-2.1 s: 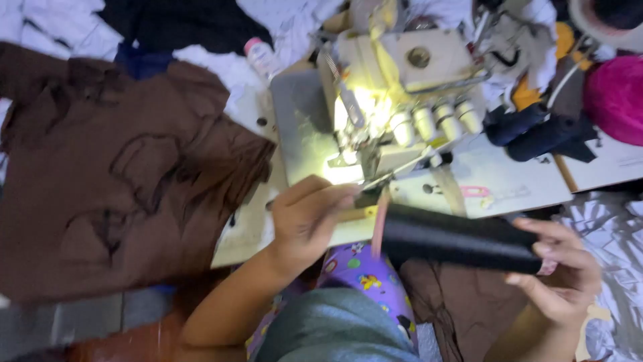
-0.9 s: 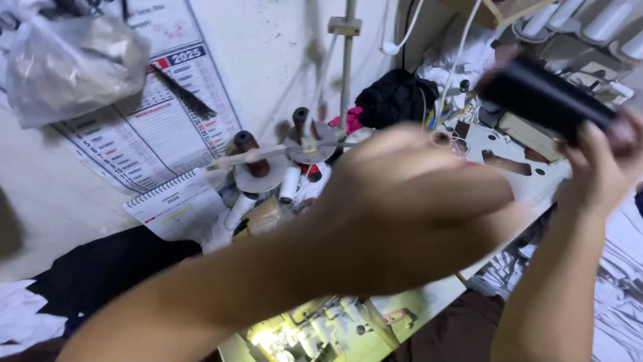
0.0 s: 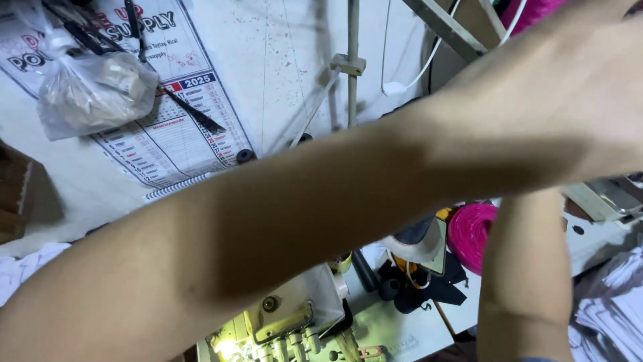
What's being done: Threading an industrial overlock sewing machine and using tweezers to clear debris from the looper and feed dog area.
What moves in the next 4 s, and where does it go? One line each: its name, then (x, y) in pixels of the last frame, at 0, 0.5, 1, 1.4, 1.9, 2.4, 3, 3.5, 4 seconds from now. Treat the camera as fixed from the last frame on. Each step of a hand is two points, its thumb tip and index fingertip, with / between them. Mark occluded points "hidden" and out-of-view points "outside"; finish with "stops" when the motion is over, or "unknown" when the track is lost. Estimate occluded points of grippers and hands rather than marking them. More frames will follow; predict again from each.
left hand: (510, 107)/(505, 118) (430, 43)/(426, 53) outside/(464, 9) outside outside outside (400, 12)/outside (397, 23)/outside (400, 18)/outside
right hand: (383, 146)/(378, 124) (559, 33)/(546, 40) outside outside outside outside outside outside outside

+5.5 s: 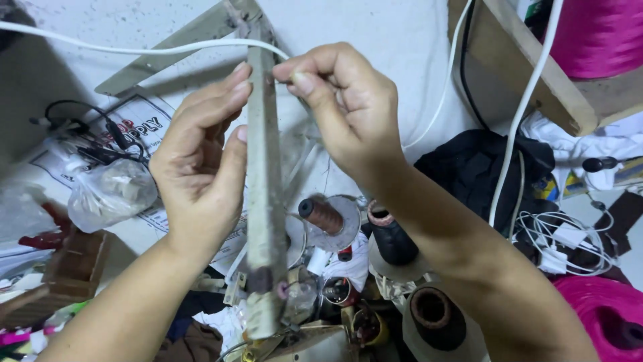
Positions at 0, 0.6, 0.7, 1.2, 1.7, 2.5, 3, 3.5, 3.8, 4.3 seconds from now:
black thread strand: (274, 76) (276, 75) (274, 73) (275, 76) (320, 70) (240, 244) (192, 352) (271, 310) (274, 310) (283, 292)
left hand: (246, 127)/(245, 97) (254, 136)/(248, 94) (255, 136)/(248, 92) (250, 124)/(217, 83) (306, 93)/(290, 58) (197, 206)/(191, 208) (194, 346)/(184, 345) (269, 332)/(279, 303) (273, 322)/(278, 296) (287, 306)/(290, 288)
right hand: (299, 77)/(286, 70) (296, 70)/(283, 67) (296, 69)/(281, 66) (288, 73)/(281, 69) (343, 45)/(344, 35) (384, 99)/(392, 89) outside/(194, 344) (280, 258)/(286, 282) (278, 253)/(286, 275) (278, 262)/(281, 273)

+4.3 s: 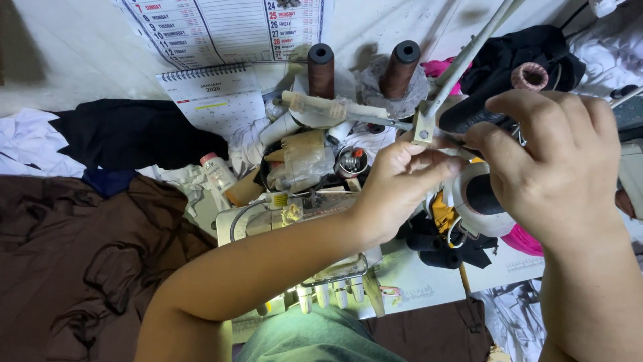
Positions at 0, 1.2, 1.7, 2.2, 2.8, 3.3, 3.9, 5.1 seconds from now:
black thread strand: (462, 153) (335, 323) (356, 349) (382, 265) (356, 251) (375, 250) (372, 250) hidden
left hand: (458, 169)/(460, 150) (330, 326)/(331, 328) (351, 356)/(354, 357) outside (231, 312)/(232, 305) (227, 317)/(226, 311) (227, 317)/(229, 313) (190, 255)/(172, 235)
right hand: (480, 115)/(482, 129) (358, 318)/(345, 317) (375, 339)/(361, 336) (393, 271)/(381, 275) (359, 281)/(354, 288) (363, 253)/(370, 266) (371, 245)/(365, 263) (415, 206)/(420, 196)

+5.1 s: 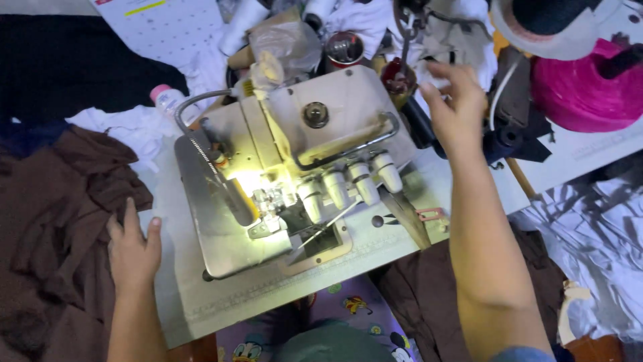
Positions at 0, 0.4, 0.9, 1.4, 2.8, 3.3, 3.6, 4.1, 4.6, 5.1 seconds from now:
metal tweezers: (331, 223) (331, 223) (317, 237) (335, 242) (394, 300) (435, 204) (423, 191) (417, 161) (413, 163) (405, 194)
black thread strand: hidden hidden hidden hidden hidden (389, 153) (384, 154) (375, 147) (374, 149) (363, 158)
left hand: (155, 220)/(129, 201) (151, 216)/(130, 201) (168, 232)/(158, 218) (236, 255)/(218, 224) (225, 248)/(203, 224) (220, 230)/(206, 216) stops
right hand: (432, 84)/(435, 68) (450, 45)/(459, 34) (343, 225)/(339, 220) (342, 235)/(335, 225) (409, 292)/(402, 273) (450, 183)/(477, 181) (446, 173)/(466, 174) (439, 146)/(465, 148) (434, 145)/(458, 149) (438, 183)/(461, 189)

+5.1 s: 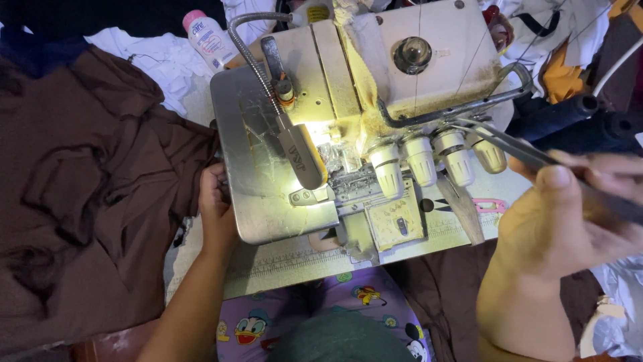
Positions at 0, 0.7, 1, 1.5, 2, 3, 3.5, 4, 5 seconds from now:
metal tweezers: (558, 171) (553, 203) (547, 215) (506, 231) (490, 238) (495, 208) (488, 216) (461, 199) (462, 199)
black thread strand: (449, 122) (452, 127) (468, 139) hidden hidden hidden hidden hidden hidden
left hand: (250, 188)/(234, 168) (251, 188)/(235, 167) (249, 189)/(235, 168) (250, 186)/(234, 169) (251, 180)/(234, 167) (248, 180)/(235, 166) (235, 177)/(234, 170) (232, 175)/(231, 180) (234, 177)/(228, 183)
right hand: (557, 165)/(592, 177) (537, 170)/(560, 205) (529, 186)/(564, 220) (484, 204)/(514, 227) (471, 238)/(484, 240) (481, 206)/(494, 215) (479, 220)/(485, 231) (458, 208)/(456, 226) (460, 214)/(459, 230)

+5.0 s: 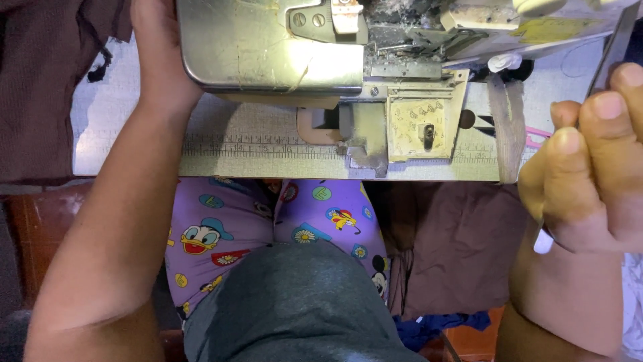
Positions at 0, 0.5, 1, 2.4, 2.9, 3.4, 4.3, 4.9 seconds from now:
metal tweezers: (598, 90) (589, 93) (576, 91) (563, 96) (571, 89) (569, 85) (563, 76) (542, 88)
left hand: (199, 1)/(187, 7) (200, 2)/(186, 12) (202, 4)/(190, 12) outside/(190, 10) outside/(189, 9) (188, 6)/(183, 13) (191, 6)/(187, 3) outside
right hand: (568, 122)/(568, 143) (566, 119)/(564, 132) (554, 112)/(546, 134) (539, 114)/(536, 136) (549, 109)/(538, 130) (550, 101)/(537, 127) (544, 92)/(534, 118) (519, 105)/(510, 137)

